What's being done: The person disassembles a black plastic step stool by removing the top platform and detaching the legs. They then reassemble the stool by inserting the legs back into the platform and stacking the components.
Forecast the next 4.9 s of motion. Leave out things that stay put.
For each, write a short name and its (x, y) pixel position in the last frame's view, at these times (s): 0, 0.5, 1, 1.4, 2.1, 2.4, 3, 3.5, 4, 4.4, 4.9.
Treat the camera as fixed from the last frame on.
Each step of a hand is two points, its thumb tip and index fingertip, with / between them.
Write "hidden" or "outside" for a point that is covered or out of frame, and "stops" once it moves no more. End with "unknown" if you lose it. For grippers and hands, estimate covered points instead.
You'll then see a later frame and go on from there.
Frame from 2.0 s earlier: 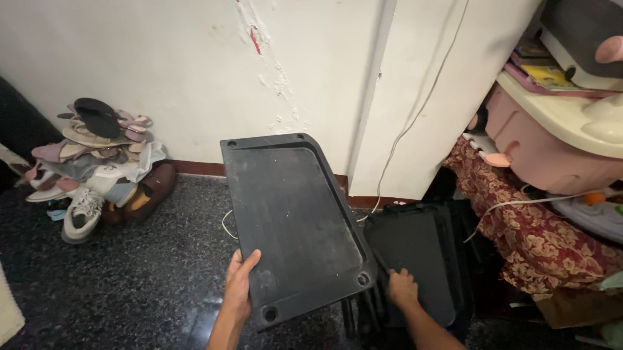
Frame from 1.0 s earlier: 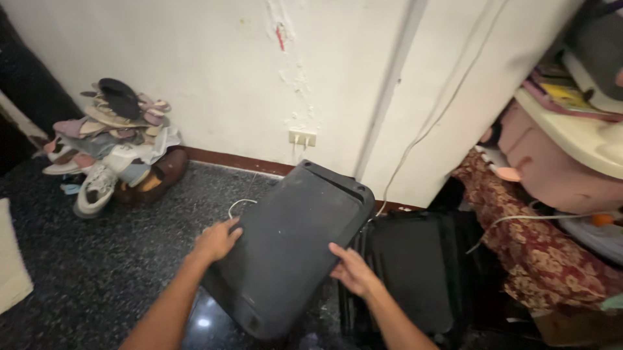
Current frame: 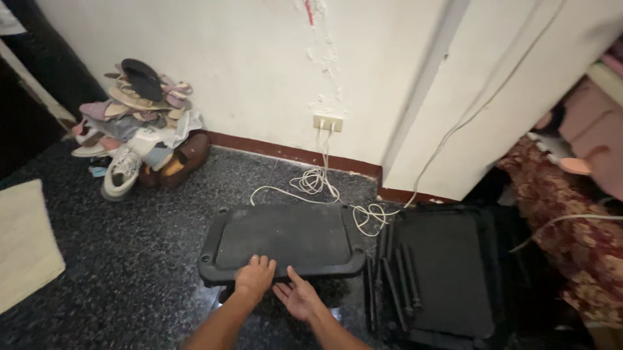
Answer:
dusty black plastic shelf with corner holes: (282, 240) (280, 241) (290, 243) (290, 254) (294, 256) (297, 254) (299, 253) (295, 254) (306, 256) stops
black plastic tube leg: (370, 295) (370, 295) (370, 295) (370, 295) (370, 295) (370, 295) (362, 312) (385, 275) (401, 271) (390, 272) (385, 270)
left hand: (265, 283)/(269, 267) (260, 287)/(267, 270) (271, 283)/(278, 270) (273, 289)/(279, 275) (269, 295)/(279, 282) (278, 295)/(283, 285) (273, 305)/(280, 287) (275, 304)/(280, 290) (297, 305)/(300, 285) (335, 301)/(333, 291) (362, 307)/(366, 286)
right hand: (290, 267)/(284, 270) (316, 269)/(313, 276) (416, 286)/(418, 269) (418, 316)/(412, 297) (370, 305)/(376, 301) (355, 328)/(359, 312) (359, 320)/(360, 313) (381, 301)/(388, 284) (387, 289)/(388, 277) (383, 290)/(383, 277) (378, 285)/(380, 272)

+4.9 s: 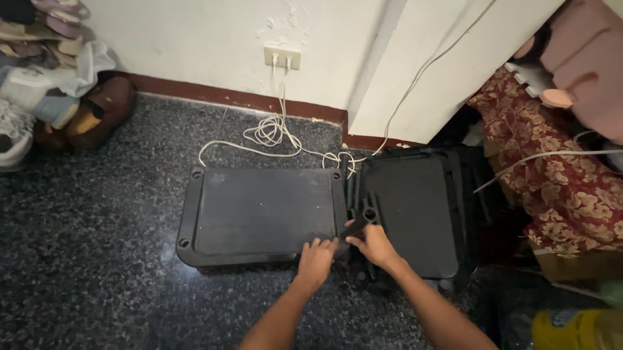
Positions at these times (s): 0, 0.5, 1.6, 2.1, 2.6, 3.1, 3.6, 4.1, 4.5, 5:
dusty black plastic shelf with corner holes: (263, 214) (263, 213) (265, 211) (261, 217) (265, 214) (262, 228) (256, 236) (256, 236) (257, 236) (259, 230)
black plastic tube leg: (357, 226) (355, 221) (362, 223) (357, 225) (358, 233) (356, 252) (355, 262) stops
black plastic tube leg: (362, 240) (362, 240) (362, 240) (362, 240) (370, 225) (379, 207) (375, 188) (355, 180) (352, 171) (352, 158)
left hand: (332, 261)/(336, 239) (333, 263)/(337, 231) (334, 264)/(339, 232) (333, 264)/(339, 230) (334, 271)/(341, 236) (328, 288)/(337, 253) (336, 301)/(333, 248) (345, 294)/(329, 252) (344, 294)/(329, 252) (345, 286)/(331, 243)
right hand: (349, 239)/(350, 225) (347, 236)/(348, 223) (349, 236)/(347, 230) (348, 247)/(348, 230) (363, 260)/(369, 237) (388, 217)/(375, 211) (363, 190)/(361, 187) (341, 194)/(343, 187) (336, 192)/(341, 184) (370, 228)/(381, 212)

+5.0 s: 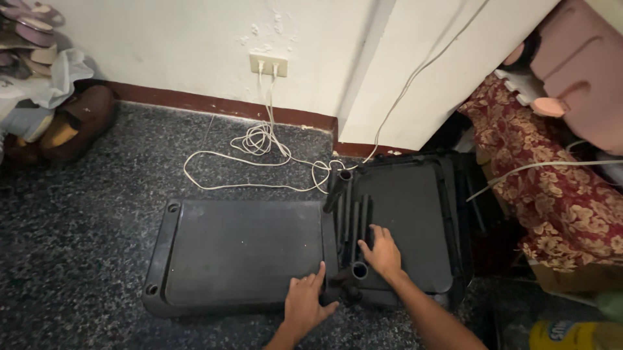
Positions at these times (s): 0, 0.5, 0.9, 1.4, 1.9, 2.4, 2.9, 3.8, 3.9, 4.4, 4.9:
dusty black plastic shelf with corner holes: (241, 255) (249, 244) (245, 247) (248, 245) (249, 246) (247, 248) (248, 245) (225, 303) stops
glossy black plastic shelf: (405, 227) (405, 227) (405, 227) (402, 227) (408, 222) (445, 206) (464, 204) (245, 193) (230, 196) (227, 233) (232, 243)
black plastic tube leg: (347, 276) (353, 258) (353, 259) (353, 260) (353, 260) (350, 262) (348, 258) (350, 255) stops
left hand: (337, 307)/(321, 262) (335, 294)/(326, 249) (344, 281)/(337, 251) (343, 276)/(340, 258) (340, 278)/(338, 257) (335, 275)/(336, 255) (333, 276)/(333, 255) (188, 196)/(189, 188) (180, 211)/(179, 203) (219, 265)/(216, 264) (233, 285)/(240, 288)
right hand: (362, 243)/(374, 225) (358, 243)/(364, 228) (383, 258)/(390, 237) (453, 241)/(462, 240) (459, 226)/(468, 216) (468, 225)/(481, 208) (491, 241)/(514, 222) (326, 175)/(322, 156) (331, 186)/(326, 170) (380, 224)/(356, 230) (369, 246)/(355, 246)

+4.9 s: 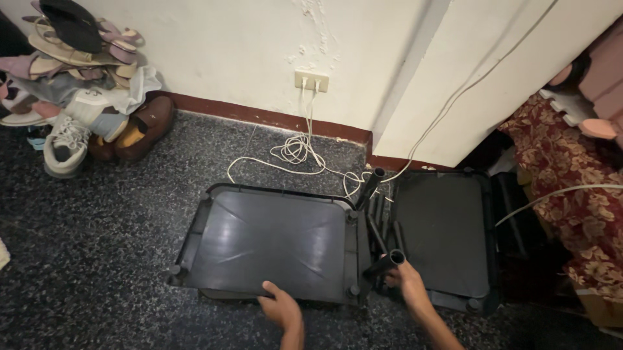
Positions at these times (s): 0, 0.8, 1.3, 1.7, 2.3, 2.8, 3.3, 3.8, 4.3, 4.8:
black plastic tube leg: (384, 264) (386, 263) (393, 257) (381, 235) (406, 262) (391, 258) (376, 258) (382, 253) stops
left hand: (266, 283)/(271, 288) (344, 302)/(353, 271) (346, 300)/(353, 268) (349, 295)/(354, 268) (358, 285)/(358, 261) (358, 288)/(360, 261) (363, 285)/(363, 258) stops
right hand: (399, 260)/(384, 260) (364, 261)/(367, 268) (363, 261)/(374, 270) (386, 262)/(386, 249) (428, 283)/(429, 265) (405, 266)/(407, 248) (397, 261)/(388, 248) (398, 257)/(389, 242) (391, 259)/(386, 244) (403, 248)/(384, 228)

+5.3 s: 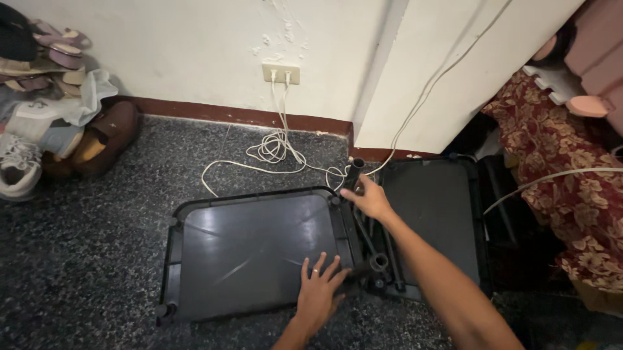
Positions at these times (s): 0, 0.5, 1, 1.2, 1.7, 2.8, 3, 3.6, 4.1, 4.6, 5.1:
black plastic tube leg: (352, 177) (358, 176) (366, 177) (368, 178) (365, 178) (349, 195) (341, 194) stops
black plastic tube leg: (383, 242) (383, 242) (383, 242) (383, 242) (383, 242) (383, 242) (383, 242) (383, 242) (388, 242) (403, 229) (315, 191)
left hand: (342, 297)/(348, 268) (342, 297)/(352, 268) (333, 293)/(350, 272) (330, 297)/(345, 276) (330, 310)/(339, 264) (326, 309)/(336, 264) (327, 310)/(337, 265) (329, 310)/(339, 264) (329, 313)/(339, 266) (328, 307)/(339, 268) (156, 316)/(165, 278)
right hand: (343, 193)/(353, 180) (337, 175)/(349, 181) (350, 178)/(357, 184) (354, 182)/(358, 187) (341, 185)/(350, 193) (362, 188)/(365, 182) (351, 187)/(349, 183) (343, 171)/(344, 156) (386, 257)/(395, 244) (412, 236)/(415, 230) (338, 197)/(330, 195)

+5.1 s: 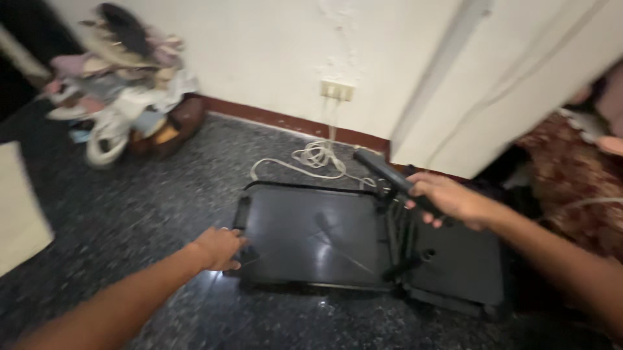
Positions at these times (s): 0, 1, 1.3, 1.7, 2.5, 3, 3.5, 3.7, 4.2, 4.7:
glossy black plastic shelf: (313, 236) (345, 233) (342, 234) (338, 231) (340, 228) (343, 232) (323, 237) stops
black plastic tube leg: (397, 183) (301, 248) (287, 249) (272, 248) (251, 247) (266, 249) (243, 238) stops
black plastic tube leg: (418, 247) (418, 247) (418, 247) (418, 247) (418, 247) (418, 247) (418, 247) (420, 250) (414, 248) (426, 234)
left hand: (235, 267)/(243, 240) (281, 257)/(266, 241) (282, 261)/(268, 242) (278, 259)/(266, 244) (276, 263)/(263, 240) (272, 260)/(267, 251) (257, 253)/(246, 249) (254, 251)/(242, 245) (255, 251)/(240, 236) (253, 255)/(242, 235)
right hand: (414, 191)/(404, 190) (316, 265)/(314, 246) (306, 261)/(302, 243) (286, 248)/(283, 232) (256, 240)/(251, 222) (265, 250)/(269, 209) (460, 256)/(461, 253) (409, 272)/(420, 264) (399, 271)/(410, 275) (430, 242)/(437, 258)

